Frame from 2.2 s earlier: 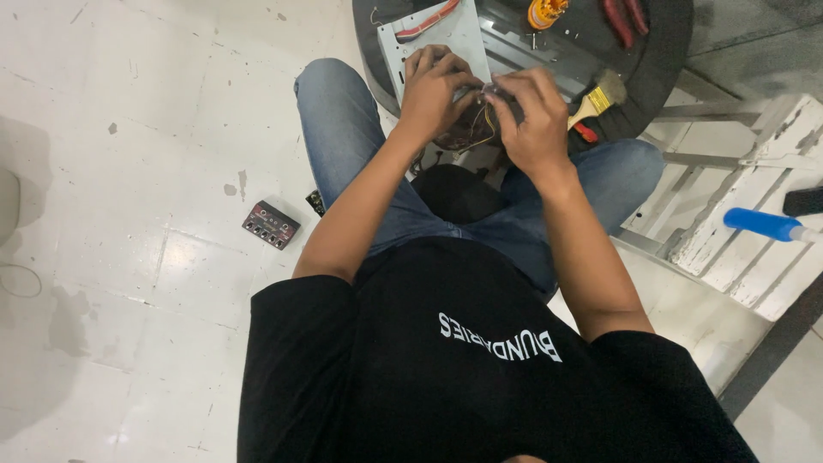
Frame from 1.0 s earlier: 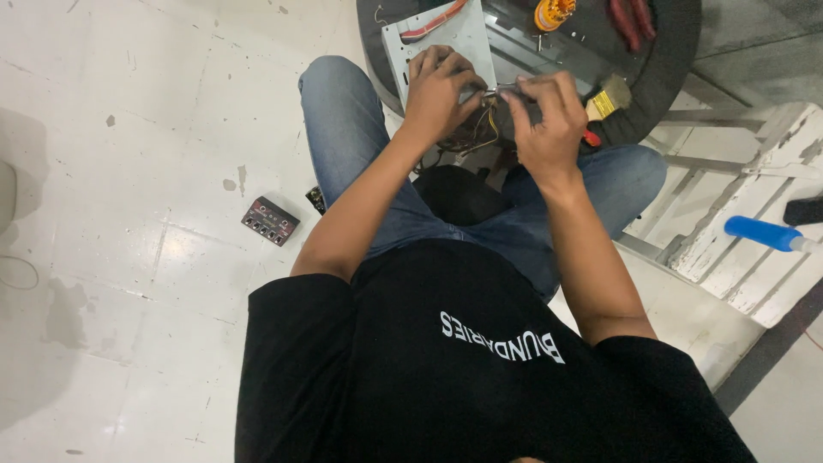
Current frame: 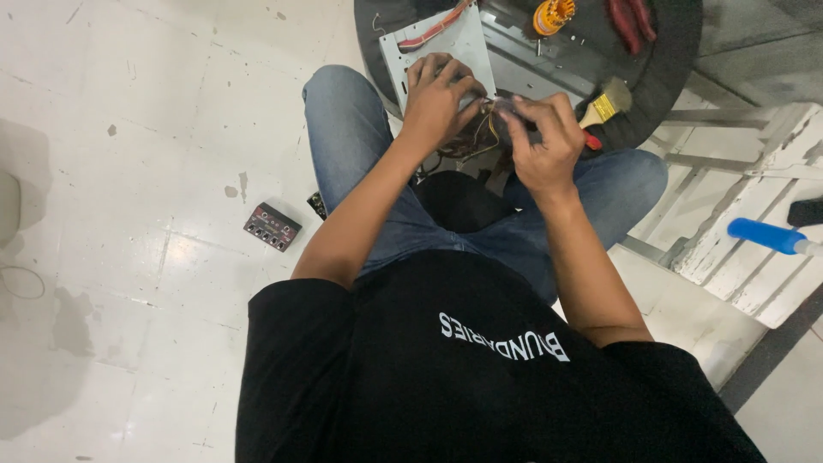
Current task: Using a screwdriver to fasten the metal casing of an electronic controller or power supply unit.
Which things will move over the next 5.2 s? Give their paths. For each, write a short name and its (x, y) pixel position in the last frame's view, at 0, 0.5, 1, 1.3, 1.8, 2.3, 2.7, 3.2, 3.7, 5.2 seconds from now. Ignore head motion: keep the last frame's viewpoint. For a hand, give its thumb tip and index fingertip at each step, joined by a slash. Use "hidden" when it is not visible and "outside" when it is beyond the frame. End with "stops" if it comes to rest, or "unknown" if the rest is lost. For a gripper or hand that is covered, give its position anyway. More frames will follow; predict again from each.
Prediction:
screwdriver with translucent purple handle: (509, 105) (507, 98) (510, 94) (508, 82) (509, 83) (509, 85) (508, 84) (504, 109) (502, 118) (504, 93)
right hand: (505, 111)/(516, 104) (505, 108)/(502, 84) (491, 94)/(503, 84) (510, 82)/(504, 59) (520, 89)/(507, 64) (502, 84)/(515, 73) (510, 88)/(500, 66) (486, 106)/(503, 105) (496, 123)/(510, 125) (494, 93)/(491, 79)

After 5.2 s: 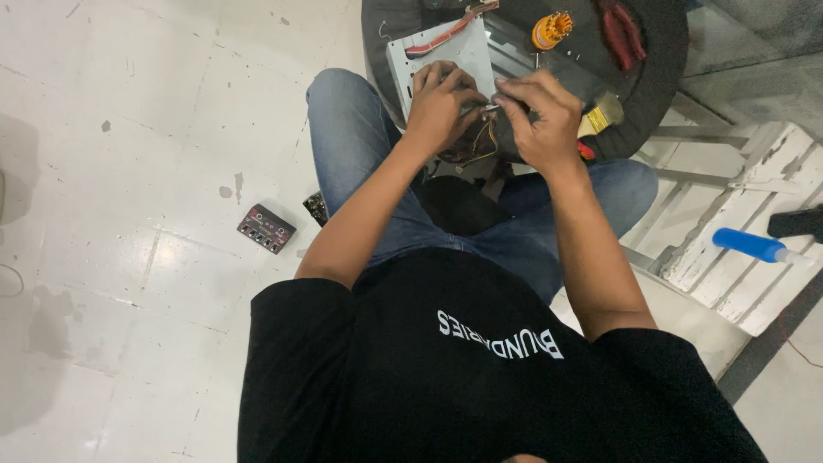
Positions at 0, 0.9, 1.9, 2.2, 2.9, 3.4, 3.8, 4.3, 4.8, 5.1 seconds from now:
screwdriver with translucent purple handle: (509, 100) (609, 65) (570, 67) stops
small red and yellow screwdriver: (585, 150) (585, 150) (582, 141) (542, 156) (511, 109) (499, 110) (489, 111) (504, 98) (497, 96) (488, 102)
left hand: (480, 111)/(478, 100) (481, 108)/(480, 101) (476, 98)/(474, 90) (467, 101)/(472, 75) (483, 116)/(478, 85) (479, 117)/(478, 84) (473, 118)/(481, 80) stops
right hand: (500, 100)/(499, 85) (618, 82)/(632, 72) (580, 147)/(578, 134) (541, 168)/(537, 148) (517, 109)/(514, 97) (517, 109)/(509, 97) (517, 113)/(507, 95) (512, 93)/(526, 83) (518, 91)/(513, 74) (504, 89)/(504, 78)

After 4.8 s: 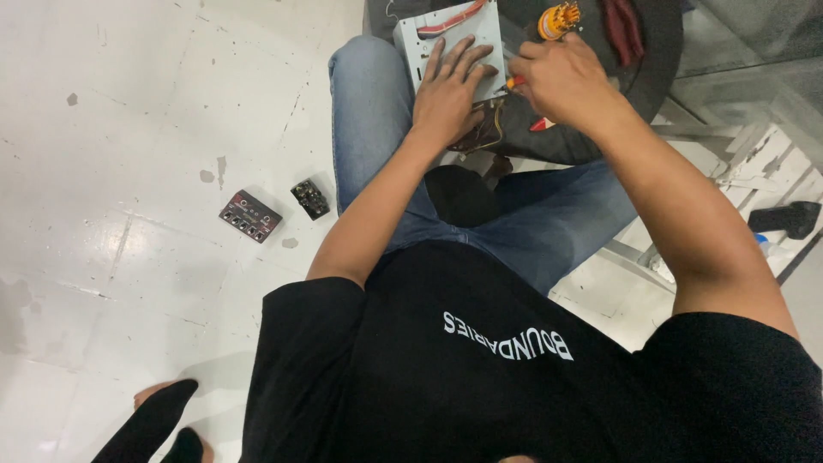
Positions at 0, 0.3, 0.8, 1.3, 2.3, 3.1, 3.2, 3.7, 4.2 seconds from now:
gray metal power supply unit with wires: (453, 55) (453, 56) (453, 56) (454, 56) (455, 46) (462, 43) (462, 43) (459, 41) (466, 45)
small red and yellow screwdriver: (516, 81) (506, 86) (509, 87) (516, 86) (544, 130) (540, 74) (531, 70) (526, 78) (526, 78)
left hand: (475, 106)/(487, 68) (478, 107)/(484, 67) (485, 106)/(487, 69) (489, 104)/(492, 71) (493, 88)/(522, 68) (498, 91)/(500, 80) (498, 90)/(501, 81) (500, 81)/(494, 75) (494, 86)/(489, 69)
right hand: (524, 83)/(520, 64) (511, 80)/(511, 68) (515, 86)/(515, 73) (510, 88)/(528, 67) (529, 134)/(539, 123) (525, 85)/(533, 73) (523, 80)/(528, 73) (550, 56)/(553, 46) (522, 79)/(527, 73)

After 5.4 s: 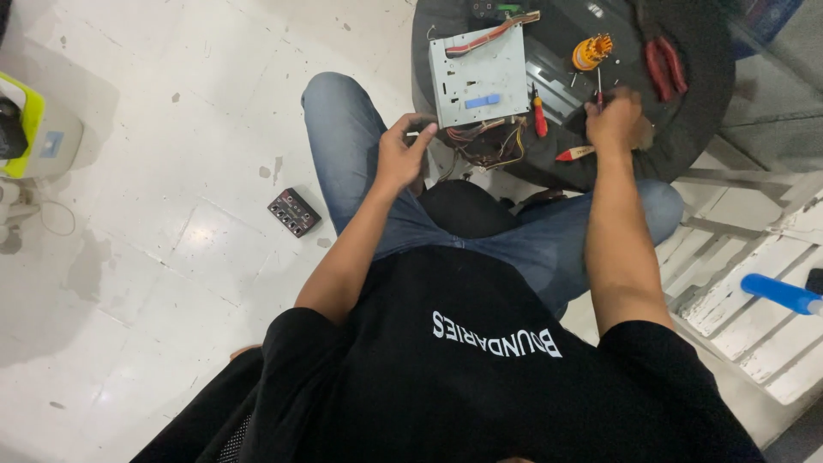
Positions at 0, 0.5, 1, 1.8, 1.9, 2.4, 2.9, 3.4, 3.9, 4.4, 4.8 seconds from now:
screwdriver with translucent purple handle: (599, 96) (574, 114) (528, 146) (525, 149) (527, 151) (532, 157) (580, 113) (586, 110) (584, 107) (567, 114) (522, 162)
left hand: (433, 130)/(432, 122) (451, 126)/(444, 117) (486, 131)/(481, 118) (494, 147)/(492, 131) (492, 150)/(490, 129) (514, 147)/(513, 134) (482, 150)/(479, 139) (451, 129)/(448, 119) (454, 128)/(455, 119) (454, 124)/(453, 114) (482, 135)/(475, 105)
right hand: (593, 108)/(613, 96) (565, 123)/(572, 110) (535, 150)/(532, 128) (531, 144)/(528, 135) (534, 144)/(530, 139) (542, 146)/(536, 140) (585, 107)/(583, 101) (595, 101)/(601, 97) (592, 96)/(595, 91) (561, 112)/(565, 110) (516, 158)/(514, 147)

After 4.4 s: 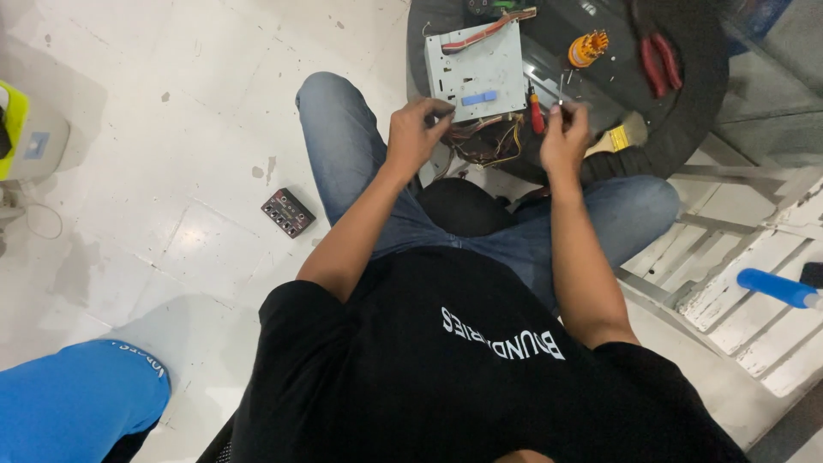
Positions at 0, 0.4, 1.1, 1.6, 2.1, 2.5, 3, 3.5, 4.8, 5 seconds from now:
screwdriver with translucent purple handle: (562, 107) (520, 151) (508, 156) (497, 124) (476, 116) (474, 117) (466, 119) (445, 121) (505, 113) (497, 117)
left hand: (449, 118)/(448, 107) (478, 129)/(471, 97) (469, 134)/(471, 109) (464, 135)/(470, 92) (447, 124)/(447, 84) (449, 124)/(448, 80) (446, 122)/(420, 76) (441, 115)/(428, 86) (445, 100)/(459, 91) (441, 97)/(454, 89)
right hand: (556, 107)/(560, 104) (511, 151)/(509, 139) (504, 157)/(500, 149) (485, 128)/(498, 115) (474, 120)/(475, 102) (469, 121)/(469, 106) (469, 122)/(460, 94) (452, 137)/(446, 125) (518, 126)/(540, 107) (506, 131)/(525, 120)

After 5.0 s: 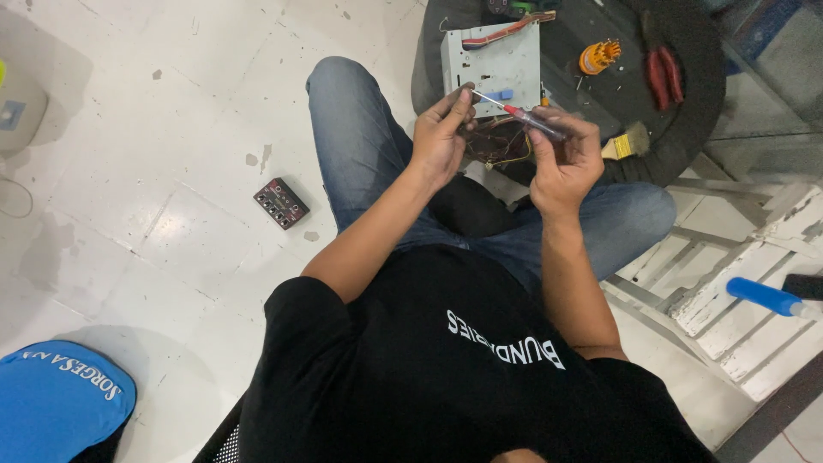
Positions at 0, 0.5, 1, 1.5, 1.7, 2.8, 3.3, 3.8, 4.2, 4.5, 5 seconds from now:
screwdriver with translucent purple handle: (525, 117) (538, 121) (545, 121) (511, 114) (517, 112) (501, 114) (493, 112) (484, 116) stops
left hand: (464, 95)/(475, 88) (478, 100)/(482, 94) (483, 118)/(483, 108) (469, 115)/(468, 106) (468, 115)/(468, 107) (468, 119)/(469, 109) (462, 118)/(466, 107) (462, 118)/(444, 88) stops
right hand: (532, 132)/(554, 122) (543, 128)/(568, 123) (552, 127)/(573, 117) (508, 122)/(520, 106) (523, 121)/(540, 105) (493, 117)/(504, 103) (487, 117)/(497, 103) (478, 123)/(478, 105) (477, 123)/(477, 103) (476, 116)/(466, 91) (491, 115)/(484, 101)

